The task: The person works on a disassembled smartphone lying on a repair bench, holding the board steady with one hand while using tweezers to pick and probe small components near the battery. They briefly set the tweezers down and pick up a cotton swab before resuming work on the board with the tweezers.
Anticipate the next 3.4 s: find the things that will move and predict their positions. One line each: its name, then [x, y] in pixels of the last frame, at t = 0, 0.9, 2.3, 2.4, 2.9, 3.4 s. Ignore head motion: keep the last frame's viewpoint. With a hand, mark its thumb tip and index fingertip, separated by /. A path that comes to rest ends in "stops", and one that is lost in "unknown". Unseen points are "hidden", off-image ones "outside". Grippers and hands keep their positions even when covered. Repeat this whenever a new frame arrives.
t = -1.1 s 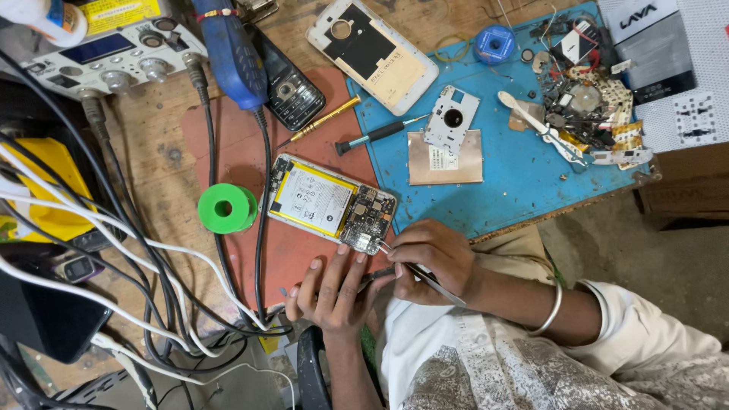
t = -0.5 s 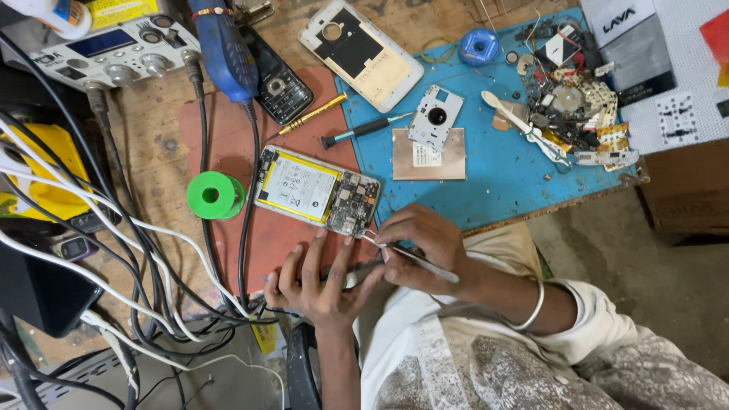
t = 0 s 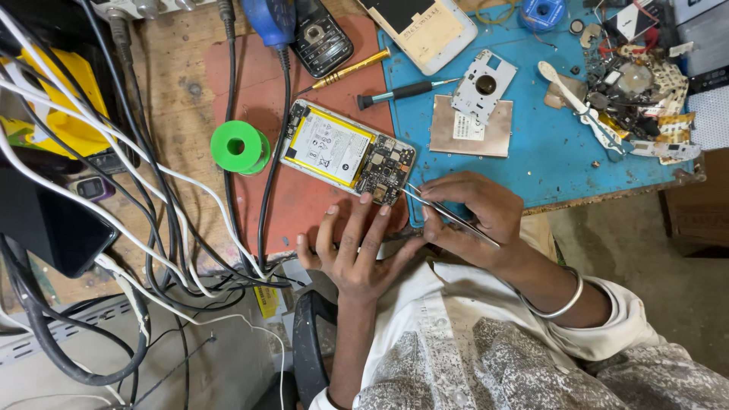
metal tweezers: [451, 216] [436, 227] [444, 220] stops
left hand: [420, 235]/[386, 208] [406, 243]/[361, 214] [421, 237]/[374, 212] stops
right hand: [422, 212]/[431, 195] [408, 224]/[416, 208] [416, 225]/[422, 197] stops

